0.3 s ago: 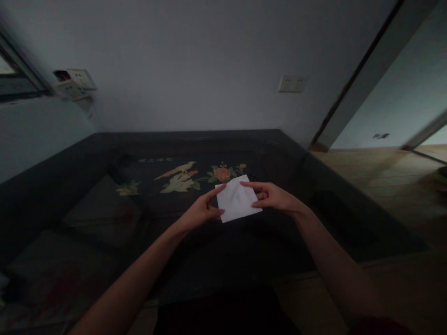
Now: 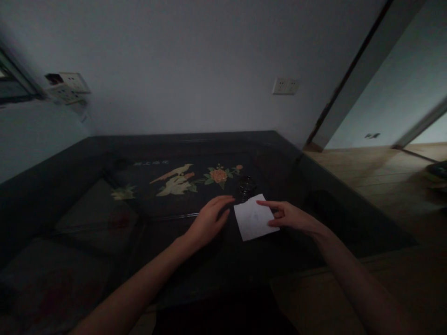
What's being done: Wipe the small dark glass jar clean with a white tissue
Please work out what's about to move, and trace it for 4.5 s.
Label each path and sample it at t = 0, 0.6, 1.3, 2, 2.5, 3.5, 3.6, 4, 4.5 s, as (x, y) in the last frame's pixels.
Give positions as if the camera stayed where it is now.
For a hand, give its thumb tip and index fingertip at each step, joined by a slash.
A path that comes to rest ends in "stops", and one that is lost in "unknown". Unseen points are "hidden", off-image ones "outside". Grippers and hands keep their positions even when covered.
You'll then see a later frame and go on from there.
left hand: (229, 211)/(236, 201) (258, 229)/(251, 206) (256, 233)/(247, 205) (214, 208)/(200, 214) (215, 222)/(204, 221) (218, 230)/(219, 235) stops
right hand: (267, 226)/(256, 202) (264, 213)/(258, 200) (263, 222)/(258, 203) (208, 218)/(225, 217) (217, 235)/(228, 229) (220, 237)/(230, 230) stops

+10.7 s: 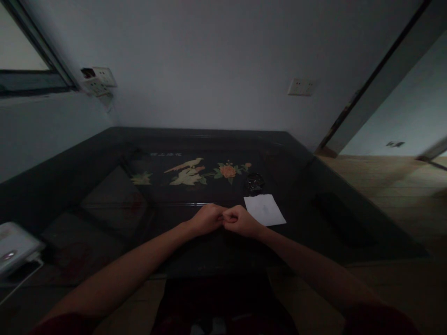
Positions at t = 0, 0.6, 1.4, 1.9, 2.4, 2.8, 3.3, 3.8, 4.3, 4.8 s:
small dark glass jar: (255, 182) (255, 182) (255, 182) (255, 182) (254, 182) (254, 181) (232, 190) (220, 194) (184, 175) (186, 177)
left hand: (224, 220)/(227, 224) (224, 220)/(226, 224) (221, 215)/(221, 220) (222, 214)/(218, 219) (223, 214)/(217, 218) (223, 215)/(217, 218) (228, 200)/(220, 178) (228, 206)/(223, 181) (192, 174)/(180, 167) (194, 181)/(183, 171)
right hand: (226, 225)/(237, 221) (227, 225)/(238, 221) (230, 209)/(242, 210) (246, 183)/(255, 166) (249, 188)/(259, 169) (249, 188)/(258, 169) (228, 202)/(232, 177) (224, 212)/(225, 180) (251, 201)/(246, 191) (263, 220)/(257, 207)

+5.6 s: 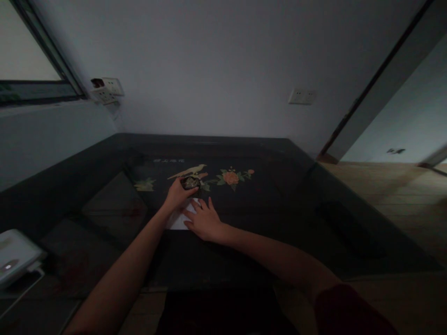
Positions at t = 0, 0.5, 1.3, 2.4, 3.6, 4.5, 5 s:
left hand: (197, 188)/(186, 178) (195, 188)/(185, 177) (235, 233)/(231, 236) (236, 238)/(231, 240) stops
right hand: (183, 223)/(180, 211) (180, 227)/(178, 213) (232, 208)/(242, 210) (228, 219)/(238, 221) stops

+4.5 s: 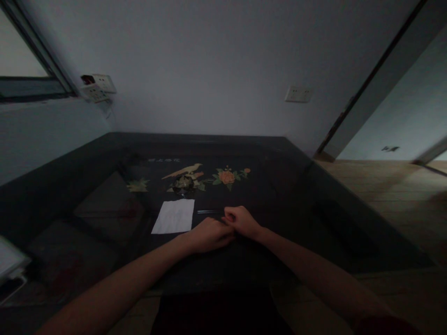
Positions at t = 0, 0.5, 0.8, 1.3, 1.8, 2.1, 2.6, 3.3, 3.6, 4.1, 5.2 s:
left hand: (231, 238)/(227, 240) (231, 238)/(226, 241) (230, 239)/(226, 240) (230, 239)/(227, 240) (230, 239)/(226, 240) (231, 239)/(227, 241) (230, 239)/(227, 240) (231, 238)/(227, 241) (231, 239)/(227, 241) (218, 203)/(215, 211) (189, 190)/(181, 176)
right hand: (223, 220)/(232, 222) (223, 220)/(232, 222) (224, 220)/(232, 222) (223, 220)/(232, 222) (223, 220)/(232, 221) (224, 220)/(232, 222) (224, 220)/(233, 222) (224, 219)/(232, 222) (224, 219)/(232, 222) (225, 219)/(231, 220) (189, 231)/(186, 214)

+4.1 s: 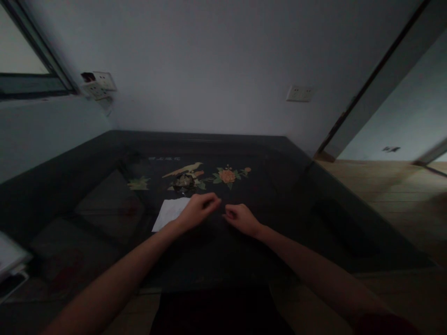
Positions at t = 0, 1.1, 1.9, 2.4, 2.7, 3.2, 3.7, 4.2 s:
white tissue: (172, 212) (176, 215) (231, 201) (240, 201) (242, 202) stops
small dark glass jar: (185, 183) (186, 183) (195, 189) (217, 196) (220, 198) stops
left hand: (219, 202)/(216, 209) (190, 189)/(182, 175) (201, 194)/(195, 180) (219, 206)/(214, 186) (223, 211)/(218, 189) (221, 211)/(216, 185) (224, 210)/(216, 189) (227, 209)/(218, 190)
right hand: (226, 217)/(232, 219) (190, 229)/(187, 213) (243, 211)/(239, 204) (246, 201)/(244, 194) (241, 203)/(243, 192) (243, 197)/(250, 186) (246, 204)/(248, 189) (236, 200)/(235, 188)

